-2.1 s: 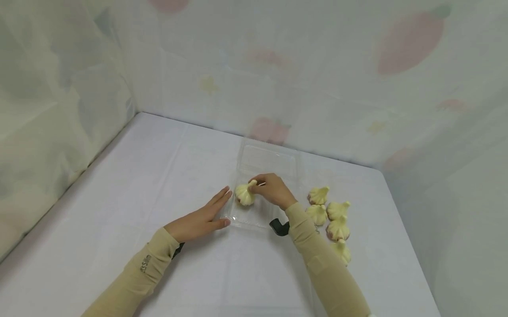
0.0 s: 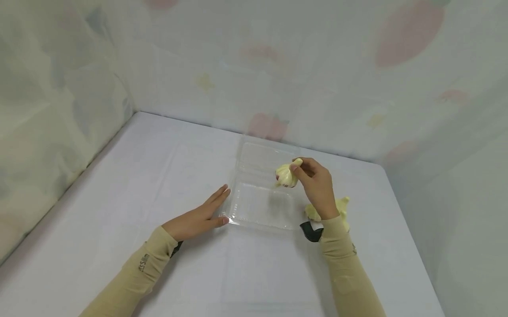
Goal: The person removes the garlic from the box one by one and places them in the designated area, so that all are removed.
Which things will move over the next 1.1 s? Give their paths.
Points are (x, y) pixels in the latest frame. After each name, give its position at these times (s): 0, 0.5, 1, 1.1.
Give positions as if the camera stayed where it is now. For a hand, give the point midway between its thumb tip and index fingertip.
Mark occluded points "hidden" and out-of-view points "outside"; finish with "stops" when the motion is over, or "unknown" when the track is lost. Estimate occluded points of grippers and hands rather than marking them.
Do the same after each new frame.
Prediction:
pale yellow garlic bulb: (287, 174) (302, 172) (321, 173) (324, 174)
right hand: (287, 163) (305, 161) (325, 163) (328, 164)

